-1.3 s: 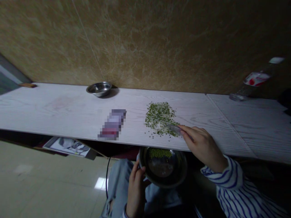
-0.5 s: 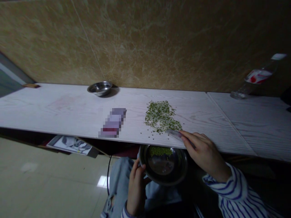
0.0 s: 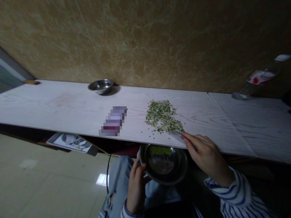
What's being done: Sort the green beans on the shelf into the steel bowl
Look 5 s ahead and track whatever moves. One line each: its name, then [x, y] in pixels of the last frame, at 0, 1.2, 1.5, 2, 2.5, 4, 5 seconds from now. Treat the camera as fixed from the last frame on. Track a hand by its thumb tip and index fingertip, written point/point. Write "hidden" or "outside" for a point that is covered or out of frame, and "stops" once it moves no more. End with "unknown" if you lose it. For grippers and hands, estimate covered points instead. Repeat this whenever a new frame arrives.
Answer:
large steel bowl: [163, 163] [162, 162] [159, 161] [158, 160] [157, 160] [156, 160] [147, 157]
clear plastic scraper: [176, 135] [160, 135] [154, 138] [155, 134] [164, 131] [159, 130] [155, 126]
left hand: [143, 161]/[144, 153] [142, 161]/[141, 152] [139, 161]/[138, 151] [137, 160]/[137, 151] [137, 161]/[137, 151] [137, 160]/[136, 151] [129, 160]/[130, 152]
right hand: [185, 140]/[180, 134] [168, 140]/[162, 134] [162, 142]/[156, 136] [163, 137]/[158, 132] [173, 134]/[168, 128] [166, 133]/[162, 128] [162, 129]/[158, 124]

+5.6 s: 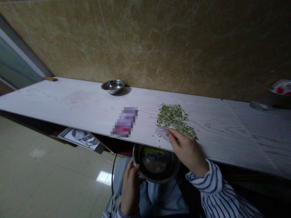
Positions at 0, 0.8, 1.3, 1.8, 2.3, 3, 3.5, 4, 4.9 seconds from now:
large steel bowl: [156, 162] [155, 162] [172, 171] [179, 174] [176, 173] [176, 172] [181, 170] [183, 171] [181, 168]
clear plastic scraper: [163, 132] [154, 151] [187, 138] [190, 137] [175, 134] [184, 119] [182, 121] [179, 127] [181, 133]
left hand: [138, 162]/[138, 153] [136, 161]/[137, 152] [151, 166]/[149, 155] [159, 167]/[155, 158] [156, 166]/[152, 157] [156, 166]/[153, 157] [160, 165]/[156, 157] [163, 167]/[158, 157] [162, 166]/[158, 156]
right hand: [172, 134]/[166, 129] [164, 152]/[155, 150] [196, 143]/[190, 136] [201, 142]/[194, 136] [184, 136]/[177, 131] [192, 121]/[186, 117] [190, 124]/[184, 119] [189, 129]/[182, 125] [191, 136]/[184, 132]

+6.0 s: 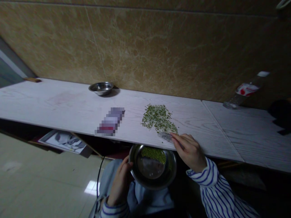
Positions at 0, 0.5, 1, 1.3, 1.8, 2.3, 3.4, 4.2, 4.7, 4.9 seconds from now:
large steel bowl: [153, 166] [158, 167] [158, 167] [158, 167] [163, 166] [163, 167] [159, 165] stops
clear plastic scraper: [166, 136] [166, 134] [164, 138] [170, 136] [171, 141] [172, 143] [164, 140] [164, 145] stops
left hand: [132, 160]/[136, 152] [138, 161]/[139, 152] [138, 161]/[139, 152] [138, 161]/[138, 152] [142, 161]/[143, 154] [144, 162]/[145, 154] [141, 161]/[140, 153] stops
right hand: [174, 139]/[169, 134] [175, 138]/[169, 132] [173, 141]/[167, 134] [177, 141]/[171, 135] [182, 145]/[175, 138] [183, 146]/[176, 140] [173, 145]/[168, 138] [175, 150]/[169, 143] [175, 147]/[168, 140] [174, 148]/[167, 141]

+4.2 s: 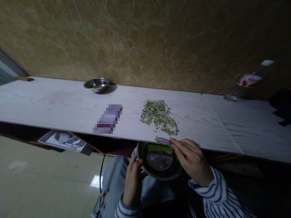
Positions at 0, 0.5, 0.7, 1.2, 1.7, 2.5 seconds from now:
clear plastic scraper: [164, 141] [164, 138] [163, 140] [160, 138] [173, 132] [166, 129]
right hand: [175, 145]/[169, 138] [175, 142]/[167, 135] [174, 143]/[166, 137] [171, 142]/[165, 135] [180, 137]/[176, 131] [174, 133]/[169, 126]

